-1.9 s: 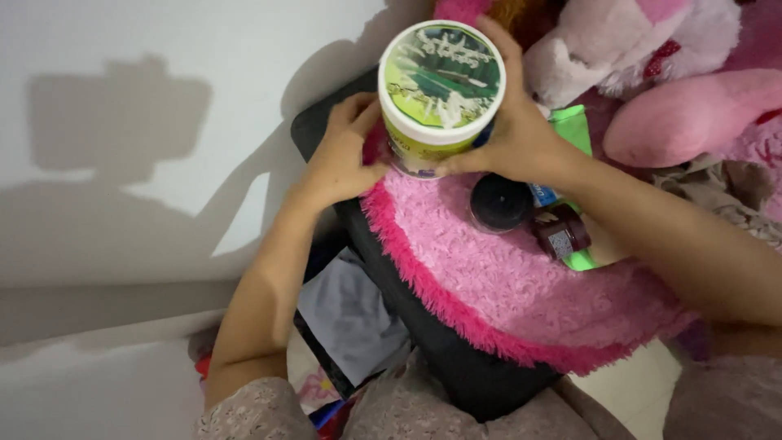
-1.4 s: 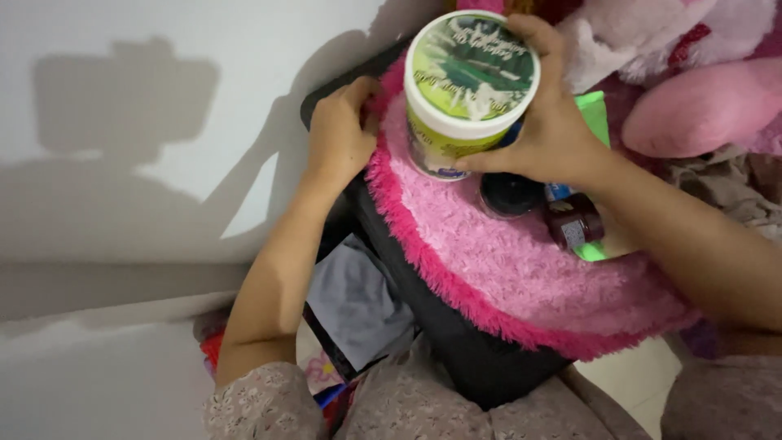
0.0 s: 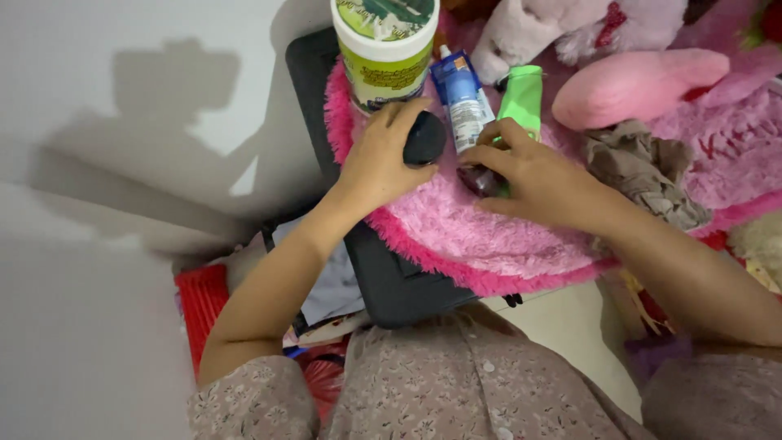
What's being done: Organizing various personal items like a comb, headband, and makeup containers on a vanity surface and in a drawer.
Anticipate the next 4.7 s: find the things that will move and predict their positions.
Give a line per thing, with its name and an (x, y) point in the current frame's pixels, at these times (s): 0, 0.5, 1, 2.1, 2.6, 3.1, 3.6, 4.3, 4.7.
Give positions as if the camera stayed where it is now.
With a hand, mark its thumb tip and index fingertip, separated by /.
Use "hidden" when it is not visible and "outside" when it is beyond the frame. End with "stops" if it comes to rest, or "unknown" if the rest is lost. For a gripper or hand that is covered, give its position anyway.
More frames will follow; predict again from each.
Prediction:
black-lidded jar: (423, 138) (420, 154) (404, 161) (412, 159) (414, 157) (415, 159) (416, 161) (413, 153) (411, 176)
maroon powder cream jar: (481, 175) (472, 130) (428, 145) (414, 130) (415, 128) (413, 129) (414, 130) (417, 129) (408, 145)
light blue bottle: (466, 110) (466, 110) (466, 110) (465, 109) (455, 110) (536, 171) (452, 76) (445, 76) (445, 76)
left hand: (431, 168)/(427, 101) (431, 186)/(413, 108) (433, 189)/(408, 93) (438, 168)/(409, 95) (436, 159)/(420, 111) (437, 148)/(429, 123) (418, 119)/(411, 101) (435, 174)/(415, 97) (432, 183)/(408, 115)
right hand: (478, 211)/(464, 161) (462, 160)/(450, 101) (434, 185)/(419, 137) (458, 132)/(477, 71) (453, 141)/(471, 100) (531, 189)/(526, 152) (455, 105)/(468, 62) (473, 106)/(481, 50) (526, 176)/(519, 165)

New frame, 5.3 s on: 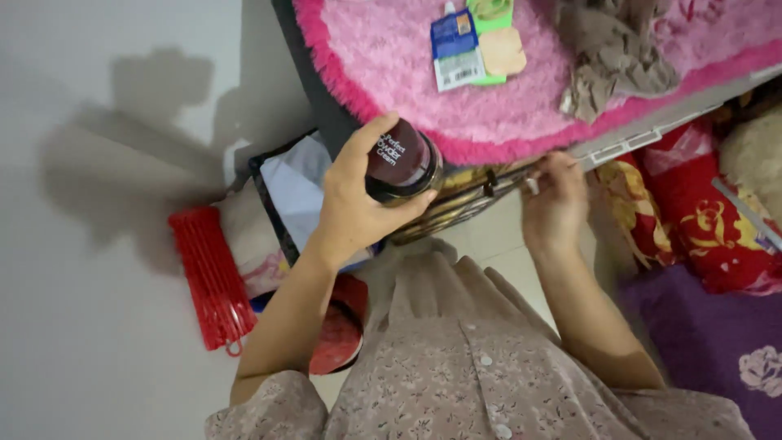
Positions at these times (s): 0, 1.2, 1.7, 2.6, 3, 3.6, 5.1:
black-lidded jar: (403, 186) (490, 302) (536, 294) (558, 205) (571, 209) (561, 225) hidden
maroon powder cream jar: (398, 155) (486, 274) (542, 268) (566, 179) (581, 190) (562, 207) (547, 210)
black drawer with orange front: (470, 196) (502, 193) (519, 235) (519, 235) (510, 225) (518, 248) (527, 244)
left hand: (431, 193)/(394, 118) (508, 302)/(485, 250) (541, 300)/(545, 245) (549, 228)/(563, 155) (528, 299)/(530, 278) (521, 278)/(517, 268) (539, 364)/(540, 318)
right hand: (556, 158)/(552, 161) (542, 283)/(527, 253) (575, 313)/(581, 251) (563, 225)/(547, 152) (569, 231)/(571, 170) (557, 246)/(557, 184) (583, 327)/(571, 298)

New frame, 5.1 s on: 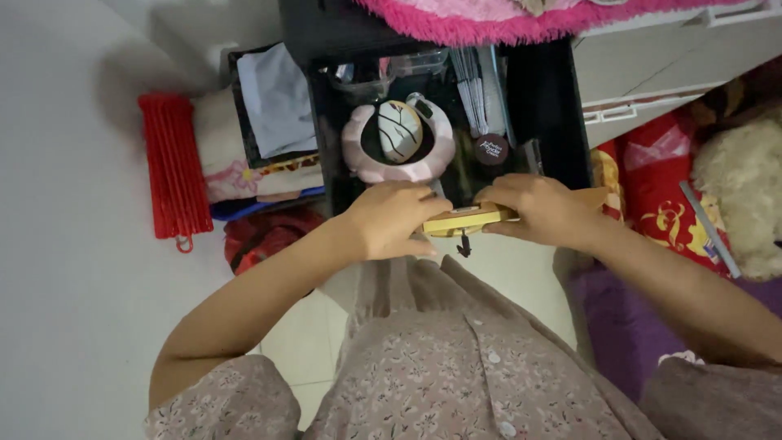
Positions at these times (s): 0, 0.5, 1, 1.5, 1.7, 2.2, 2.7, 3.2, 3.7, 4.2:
blue and white spouted sachet: hidden hidden outside outside outside outside (400, 10) (427, 147) (432, 179) (421, 96)
beige makeup sponge: hidden hidden outside outside outside outside (415, 47) (435, 166) (441, 197) (428, 104)
black drawer with orange front: (455, 147) (458, 133) (456, 141) (456, 141) (456, 141) (456, 141) (456, 141) (460, 137) (460, 155) (464, 169)
left hand: (434, 251)/(446, 211) (432, 220)/(447, 189) (415, 57)/(414, 39) outside outside outside (386, 75)/(364, 15) (408, 218)/(414, 208) (409, 251)/(413, 244) (380, 107)/(389, 85)
right hand: (487, 233)/(482, 204) (494, 214)/(487, 182) outside outside outside outside (423, 41)/(415, 35) (440, 161)/(435, 155) (447, 196)/(442, 190) (428, 103)/(425, 101)

